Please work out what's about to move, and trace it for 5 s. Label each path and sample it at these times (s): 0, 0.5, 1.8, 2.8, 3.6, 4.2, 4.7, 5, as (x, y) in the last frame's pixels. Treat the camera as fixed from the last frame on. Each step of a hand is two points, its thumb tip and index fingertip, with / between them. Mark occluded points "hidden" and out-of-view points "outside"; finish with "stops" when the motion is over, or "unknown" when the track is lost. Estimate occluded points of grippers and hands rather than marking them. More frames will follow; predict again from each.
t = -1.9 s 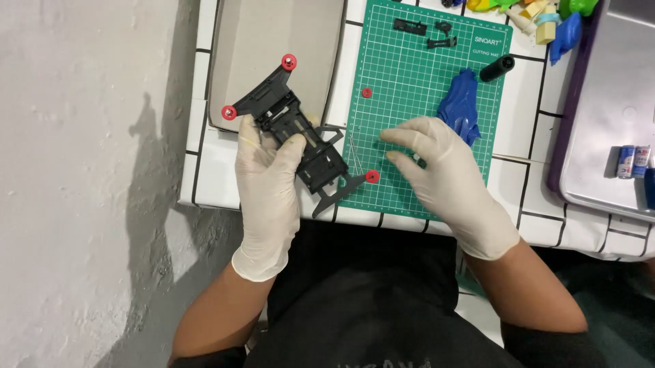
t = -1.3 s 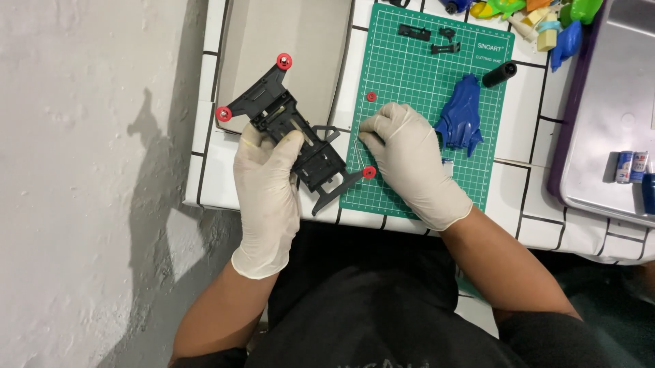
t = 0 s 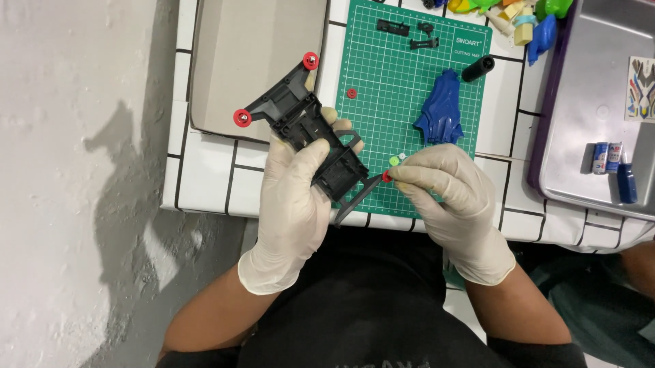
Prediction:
black toy car chassis: (315, 141) (311, 142) (309, 148) (311, 152) (307, 148) (305, 150) (293, 146) (276, 143)
left hand: (324, 143)/(317, 103) (321, 142)/(312, 103) (320, 151)/(310, 106) (329, 160)/(325, 122) (320, 156)/(318, 114) (317, 154)/(315, 114) (306, 151)/(293, 101) (283, 143)/(263, 99)
right hand: (393, 174)/(397, 167) (386, 174)/(388, 167) (381, 171)/(386, 166) (379, 165)/(384, 163) (381, 167)/(389, 163) (374, 163)/(376, 160) (367, 171)/(372, 163) (380, 134)/(375, 119)

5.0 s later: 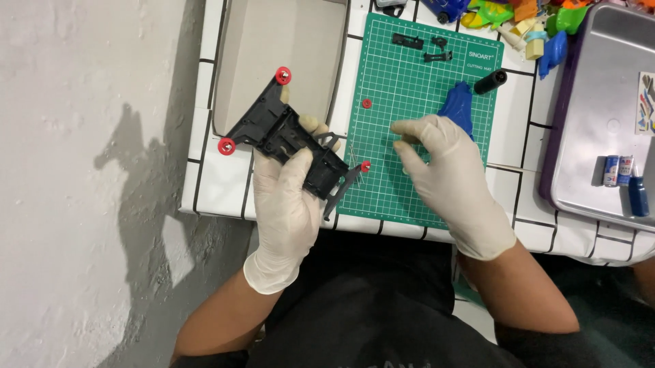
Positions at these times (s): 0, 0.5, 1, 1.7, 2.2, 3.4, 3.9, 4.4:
black toy car chassis: (299, 150) (304, 142) (376, 109) (393, 115) (400, 116) (401, 165) (407, 153) (413, 123)
red roller wheel: (366, 103) (402, 147) (441, 195) (427, 197) (421, 196) (386, 230) (380, 211) (384, 175)
left hand: (306, 150)/(288, 108) (283, 132)/(300, 105) (352, 99)/(381, 79) (372, 115)/(400, 87) (373, 108)/(413, 88) (380, 137)/(421, 126) (394, 115)/(417, 119) (419, 136)/(419, 100)
right hand: (396, 143)/(392, 129) (374, 110)/(372, 102) (422, 205)/(433, 179) (410, 206)/(420, 182) (406, 202)/(414, 186) (454, 183)/(465, 154) (425, 172)/(429, 143) (429, 141)/(431, 119)

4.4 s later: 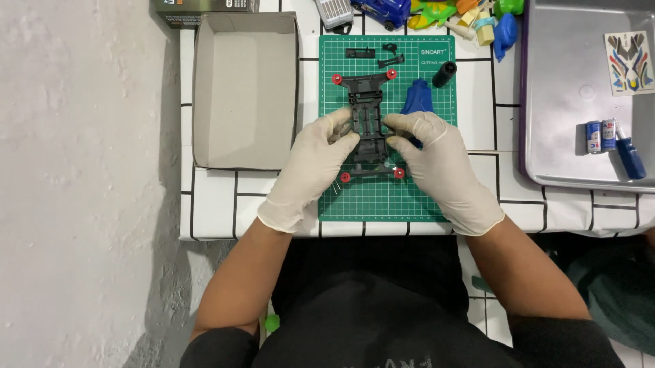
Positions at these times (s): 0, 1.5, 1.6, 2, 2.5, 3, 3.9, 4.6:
red roller wheel: (346, 177) hidden hidden hidden hidden hidden (347, 155) (347, 155)
small silver and blue motor: (414, 168) (414, 168) (414, 168) (414, 168) (420, 180) (436, 170) (393, 168) (393, 172)
left hand: (370, 136)/(368, 104) (368, 141)/(373, 125) (379, 158)/(382, 147) (387, 175)/(392, 161) (383, 178)/(387, 163) (381, 178)/(382, 165) (372, 177)/(371, 160) (385, 181)/(387, 164)
right hand: (389, 139)/(385, 118) (425, 141)/(420, 128) (426, 154)/(422, 141) (413, 179)/(414, 157) (420, 193)/(416, 168) (430, 185)/(430, 154) (389, 177)/(388, 155) (400, 170)/(396, 154)

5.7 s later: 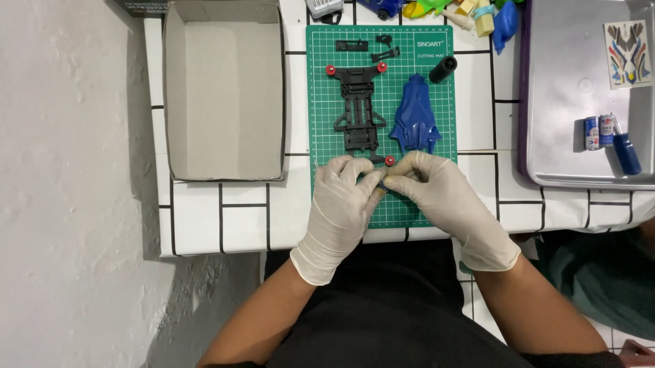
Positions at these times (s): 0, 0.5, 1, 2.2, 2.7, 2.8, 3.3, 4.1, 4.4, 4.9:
small silver and blue motor: (384, 184) hidden hidden (385, 218) (391, 214) (399, 217) (408, 220) (417, 171) hidden hidden
left hand: (381, 189)/(384, 174) (378, 181)/(379, 170) (384, 191)/(381, 178) (396, 228)/(402, 222) (409, 227)/(406, 218) (412, 234)/(405, 222) (410, 242)/(400, 223) (384, 197)/(385, 191) stops
right hand: (382, 182)/(387, 179) (384, 185)/(386, 183) (381, 183)/(384, 179) (384, 243)/(406, 219) (410, 237)/(414, 211) (424, 229)/(412, 201) (410, 229)/(409, 209) (425, 170)/(421, 161) (409, 171)/(406, 161) (404, 165)/(403, 166)

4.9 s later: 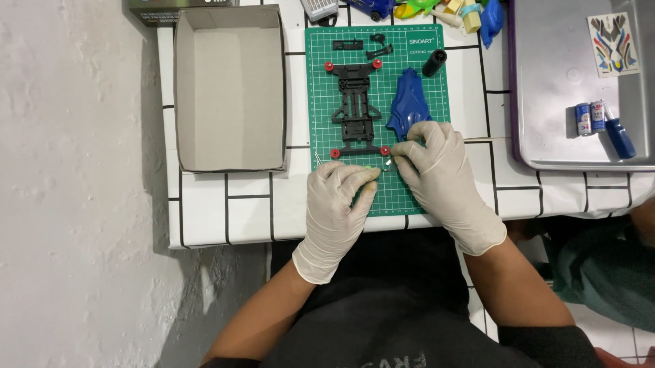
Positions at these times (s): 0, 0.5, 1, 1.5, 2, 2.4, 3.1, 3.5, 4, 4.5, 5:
bent metal contact strip: (386, 170) (384, 184) hidden hidden hidden hidden (357, 136) (362, 134) stops
left hand: (376, 179)/(378, 173) (384, 187)/(382, 181) (375, 188)/(378, 183) (365, 166)/(334, 117) (356, 157)/(337, 110) (354, 156)/(341, 113) (350, 152)/(340, 115) (350, 155)/(342, 118) (354, 158)/(349, 119) stops
right hand: (399, 153)/(399, 154) (392, 168)/(392, 167) (381, 185)/(384, 179) (387, 155)/(386, 152) (364, 125)/(366, 121) (362, 123)/(367, 121) (366, 127)/(370, 125) (373, 117)/(370, 113) (380, 128)/(375, 119) (385, 114)/(373, 104) (411, 174)/(407, 165)

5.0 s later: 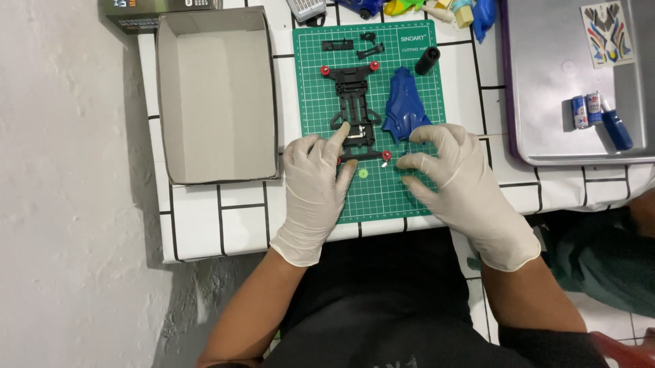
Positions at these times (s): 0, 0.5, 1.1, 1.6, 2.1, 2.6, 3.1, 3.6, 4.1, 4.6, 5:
small metal contact clip: (385, 164) (389, 162) (394, 161) (362, 106) (355, 83) (363, 83) (365, 86) (363, 84) (365, 83) (359, 79) (353, 82)
left hand: (354, 161)/(345, 124) (354, 163)/(347, 127) (362, 168)/(351, 132) (362, 113)/(364, 98) (347, 84)/(350, 76) (354, 88)/(362, 77) (357, 91)/(365, 81) (358, 91)/(363, 83) (355, 86)/(362, 72) (316, 90)/(327, 60) (328, 102)/(336, 82)
right hand: (408, 176)/(404, 168) (398, 170)/(386, 167) (399, 161)/(392, 157) (362, 106)/(361, 98) (360, 88)/(360, 70) (366, 83)/(365, 77) (368, 81)/(367, 82) (367, 85)/(366, 84) (366, 84)/(368, 78) (367, 76)/(368, 75) (362, 82)/(366, 81)

